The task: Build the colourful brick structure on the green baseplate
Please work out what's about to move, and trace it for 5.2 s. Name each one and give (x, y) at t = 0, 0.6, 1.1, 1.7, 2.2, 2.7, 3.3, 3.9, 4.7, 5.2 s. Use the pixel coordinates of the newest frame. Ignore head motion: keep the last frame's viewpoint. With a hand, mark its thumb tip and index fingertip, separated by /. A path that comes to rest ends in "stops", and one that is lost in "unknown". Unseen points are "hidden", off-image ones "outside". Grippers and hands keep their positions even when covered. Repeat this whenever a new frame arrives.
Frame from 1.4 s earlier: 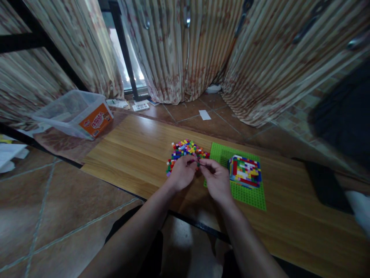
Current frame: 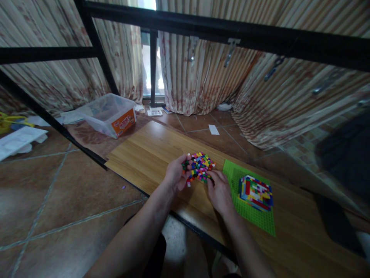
black smartphone: (339, 224) (339, 224) (339, 224) (336, 216) (345, 247) (345, 247) (345, 246) (344, 245) (356, 256) (356, 252)
handful of small toy bricks: (186, 165) (184, 162) (191, 164) (205, 161) (213, 164) (214, 166) stops
left hand: (188, 156)/(190, 159) (185, 154)/(187, 156) (194, 157)/(196, 158) (205, 154)/(213, 155) (212, 158)/(221, 159) (215, 160)/(222, 160) (216, 161)/(223, 161) stops
right hand: (209, 179)/(204, 172) (204, 168)/(202, 169) (282, 200)/(281, 194) (325, 220)/(367, 232) (331, 253)/outside (324, 243)/(366, 264) (325, 245)/(362, 259) (322, 244)/(357, 254) (358, 275)/(357, 258) outside

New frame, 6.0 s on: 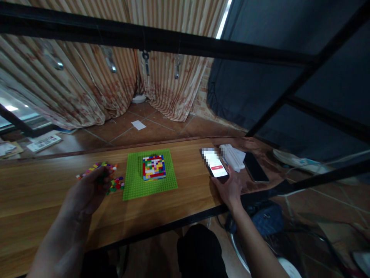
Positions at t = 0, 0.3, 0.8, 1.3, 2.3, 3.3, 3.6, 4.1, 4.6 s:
handful of small toy bricks: (102, 179) (105, 179) (117, 185) (119, 187) hidden hidden hidden hidden hidden
small green brick: hidden hidden hidden hidden hidden (168, 158) (164, 165) (155, 168) (155, 168)
left hand: (106, 171)/(107, 169) (110, 170)/(110, 169) (120, 174)/(122, 171) (123, 175)/(124, 172) (124, 174)/(133, 178) (133, 176)/(138, 178) (135, 176)/(140, 178) (134, 176)/(140, 178) (132, 177)/(138, 179)
right hand: (214, 177)/(230, 167) (213, 175)/(230, 166) (211, 175)/(227, 167) (211, 175)/(227, 167) (125, 186)/(126, 185) (167, 159)/(168, 156) (164, 165)/(165, 164) (157, 169)/(157, 168) (155, 170)/(157, 167)

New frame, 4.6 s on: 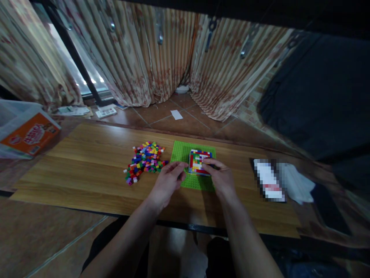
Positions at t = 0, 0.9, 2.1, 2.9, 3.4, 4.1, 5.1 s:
left hand: (185, 164)/(189, 167) (187, 168)/(192, 169) (189, 164)/(189, 168) (188, 165)/(187, 170) (188, 166)/(188, 170) (187, 166)/(188, 170) (179, 159)/(189, 165)
right hand: (202, 164)/(204, 161) (205, 162)/(202, 160) (209, 163)/(208, 162) (205, 166)/(200, 167) (204, 165)/(202, 163) (205, 164)/(203, 162) (188, 176)/(184, 172)

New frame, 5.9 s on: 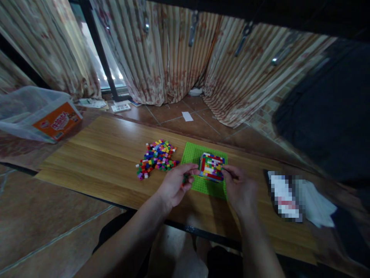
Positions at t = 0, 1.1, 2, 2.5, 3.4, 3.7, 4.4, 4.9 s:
small dark green brick: hidden hidden (191, 175) (205, 172) (229, 166) (222, 168) (220, 168) (219, 166)
left hand: (194, 166)/(198, 168) (196, 167)/(198, 168) (188, 158)/(199, 164) stops
right hand: (225, 170)/(221, 169) (221, 168)/(219, 167) (205, 175)/(200, 170) (193, 179)/(189, 176) (232, 168)/(228, 167) (224, 170)/(222, 169) (218, 168)/(221, 165) (218, 169)/(220, 164)

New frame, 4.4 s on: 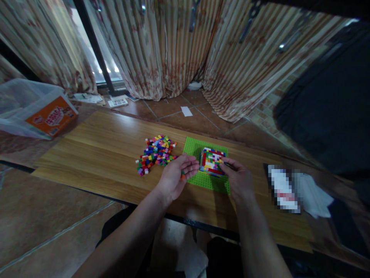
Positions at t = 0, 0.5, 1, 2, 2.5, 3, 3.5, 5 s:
small green brick: hidden hidden (184, 173) (196, 168) hidden hidden hidden hidden
small orange brick: (184, 178) (185, 178) (185, 179) hidden hidden (204, 165) (232, 162) (229, 159)
left hand: (186, 154)/(194, 160) (188, 154)/(196, 160) (188, 155)/(196, 160) (200, 158)/(201, 161) (207, 169)/(207, 166) (205, 164)/(206, 164) (202, 163)/(203, 163) (202, 163)/(203, 164)

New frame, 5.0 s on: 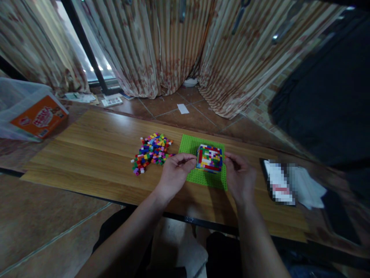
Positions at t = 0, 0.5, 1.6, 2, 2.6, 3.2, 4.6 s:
small orange brick: (225, 155) (222, 158) (218, 160) (218, 158) (219, 159) (222, 160) (222, 159)
right hand: (227, 158)/(223, 155) (224, 160)/(220, 157) (221, 162)/(215, 162) (220, 161)/(217, 158) (220, 161)/(219, 159) (221, 160)/(223, 157) (221, 160)/(223, 159)

